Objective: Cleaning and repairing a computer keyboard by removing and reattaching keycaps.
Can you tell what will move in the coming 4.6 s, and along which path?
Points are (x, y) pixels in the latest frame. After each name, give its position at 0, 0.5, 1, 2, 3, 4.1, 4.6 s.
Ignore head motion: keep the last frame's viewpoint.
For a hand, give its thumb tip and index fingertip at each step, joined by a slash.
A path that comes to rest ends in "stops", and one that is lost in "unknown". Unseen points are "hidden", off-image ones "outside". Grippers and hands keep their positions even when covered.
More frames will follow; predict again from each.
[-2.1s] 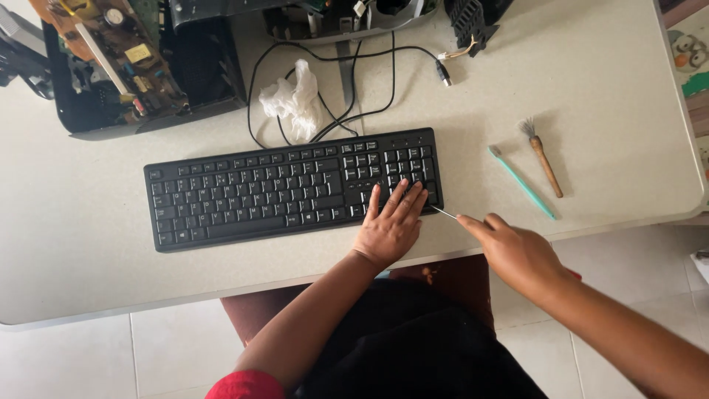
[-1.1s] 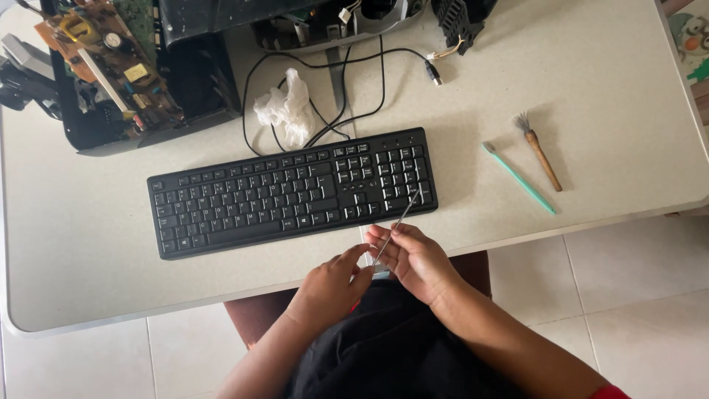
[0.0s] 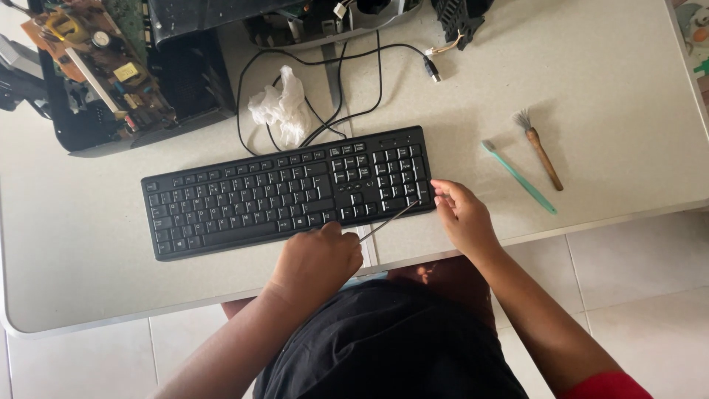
red-handled screwdriver: (362, 238) (387, 220) (357, 234) (372, 253) (373, 252) (360, 246) (364, 248)
left hand: (342, 251)/(341, 259) (358, 243)/(358, 254) (339, 245)/(335, 247) (369, 262)/(371, 277) (370, 260)/(367, 279) (349, 254)/(339, 265) (363, 255)/(348, 259)
right hand: (438, 199)/(433, 182) (436, 199)/(431, 185) (435, 199)/(430, 183) (423, 205)/(423, 179) (421, 200)/(429, 170) (424, 210)/(423, 170) (425, 208)/(422, 170)

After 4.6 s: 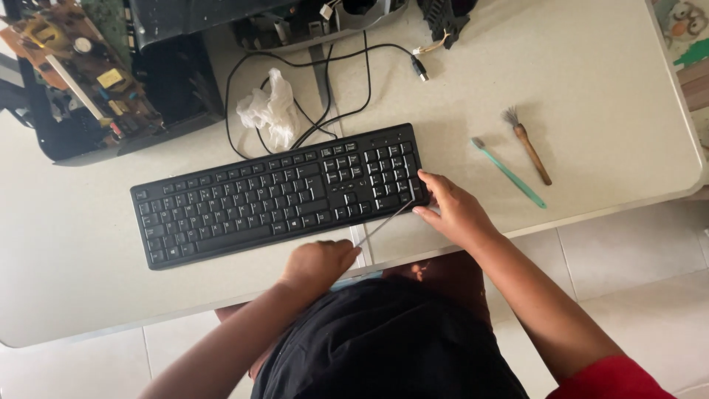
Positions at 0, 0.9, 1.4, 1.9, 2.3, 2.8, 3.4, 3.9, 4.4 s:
red-handled screwdriver: (358, 246) (390, 256) (369, 249) (362, 218) stops
left hand: (356, 253)/(341, 256) (388, 253)/(398, 282) (365, 263)/(356, 272) (358, 226)/(352, 228) stops
right hand: (421, 209)/(420, 171) (420, 207)/(424, 175) (417, 203)/(425, 176) (416, 201)/(429, 174) (414, 197)/(427, 163) (413, 205)/(422, 172) (412, 198)/(424, 187) (411, 195)/(424, 182) (418, 198)/(419, 178)

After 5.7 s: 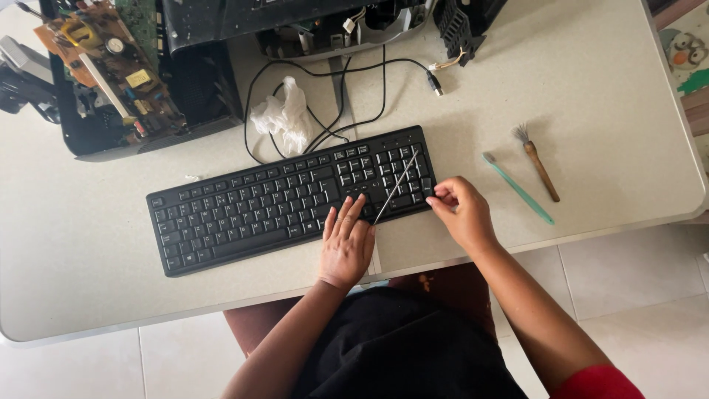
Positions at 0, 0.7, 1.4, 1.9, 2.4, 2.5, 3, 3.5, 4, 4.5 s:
red-handled screwdriver: (378, 218) (342, 143) (338, 135) stops
black keycap: (431, 191) (456, 201) (415, 230) (397, 231) (380, 237) (379, 238) (377, 229) (389, 241) (390, 245) (395, 246)
mint green toothbrush: (520, 188) (520, 188) (520, 188) (520, 188) (513, 189) (510, 190) (483, 213) (456, 247) (451, 242) (444, 254)
left hand: (374, 228)/(369, 228) (326, 151)/(313, 149) (415, 245)/(409, 224) (400, 233)/(401, 217) (369, 233)/(382, 210) (366, 236)/(380, 213) (364, 225)/(377, 205) (384, 240)/(393, 219) (381, 236)/(395, 224) (387, 247)/(400, 226)
right hand: (431, 200)/(438, 191) (455, 206)/(464, 198) (409, 242)/(422, 226) (405, 250)/(419, 218) (515, 197)/(517, 182) (515, 195)/(513, 183) (489, 219)/(482, 212) (459, 251)/(464, 248) (453, 247)/(459, 246) (446, 258)/(450, 257)

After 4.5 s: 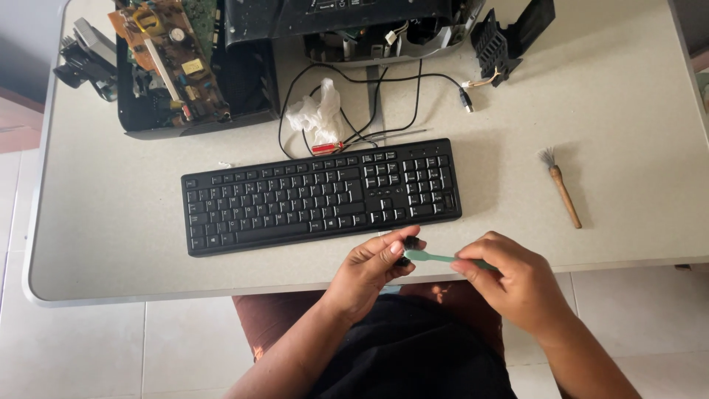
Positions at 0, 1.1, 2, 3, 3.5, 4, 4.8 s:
black keycap: (408, 248) (407, 245) (408, 240) (406, 238) (399, 231) (400, 233) (406, 237)
mint green toothbrush: (455, 260) (449, 266) (464, 252) (488, 244) (454, 249) (438, 250) (439, 248)
left hand: (401, 248)/(415, 231) (402, 240)/(414, 227) (415, 256)/(405, 219) (411, 253)/(404, 221) (390, 235)/(385, 222) (398, 240)/(390, 227) (405, 242)/(394, 230)
right hand: (457, 264)/(461, 264) (451, 272)/(458, 262) (472, 262)/(469, 253) (494, 248)/(493, 244) (460, 257)/(452, 240) (448, 258)/(437, 244) (446, 259)/(437, 242)

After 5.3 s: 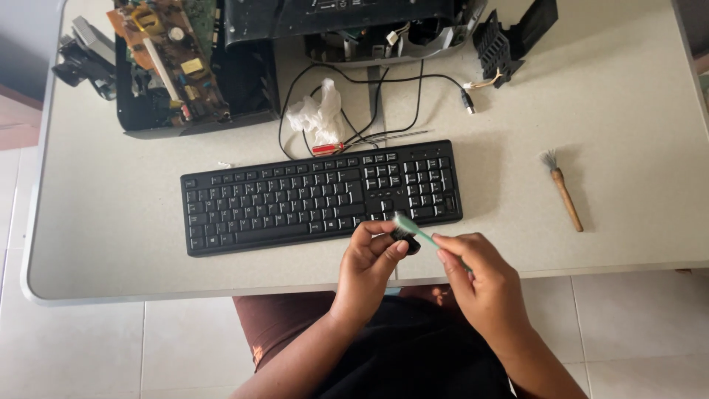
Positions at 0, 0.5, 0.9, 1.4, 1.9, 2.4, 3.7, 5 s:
mint green toothbrush: (439, 246) (454, 258) (468, 248) (491, 231) (481, 230) (485, 225) (475, 217) (462, 234)
left hand: (403, 246)/(394, 230) (408, 253)/(400, 228) (411, 256)/(399, 234) (420, 263)/(411, 220) (422, 250)/(418, 230) (424, 246)/(419, 220) (423, 249)/(416, 220) (420, 245)/(413, 221)
right hand: (444, 255)/(434, 237) (458, 269)/(452, 252) (471, 254)/(465, 241) (495, 239)/(490, 216) (485, 240)/(473, 224) (495, 236)/(479, 227) (479, 224)/(469, 207) (466, 242)/(460, 219)

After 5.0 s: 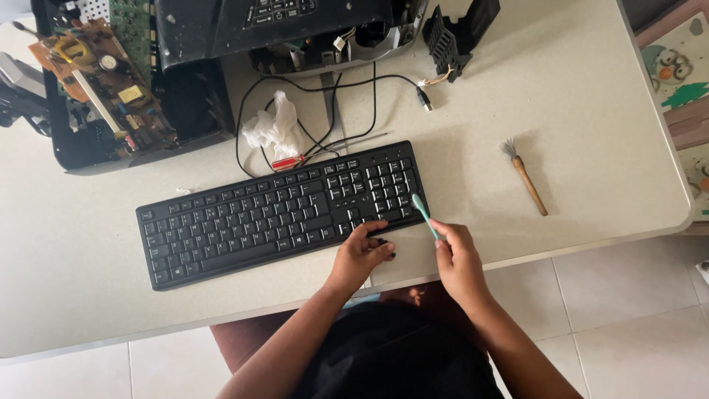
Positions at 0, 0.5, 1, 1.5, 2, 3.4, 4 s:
mint green toothbrush: (434, 233) (433, 233) (441, 234) (435, 235) (431, 233) (435, 233) (455, 215)
right hand: (439, 241)/(431, 218) (439, 244)/(433, 222) (447, 248)/(441, 223) (446, 249)/(438, 225) (438, 243)/(431, 219) (440, 246)/(434, 224) (462, 233)/(458, 207)

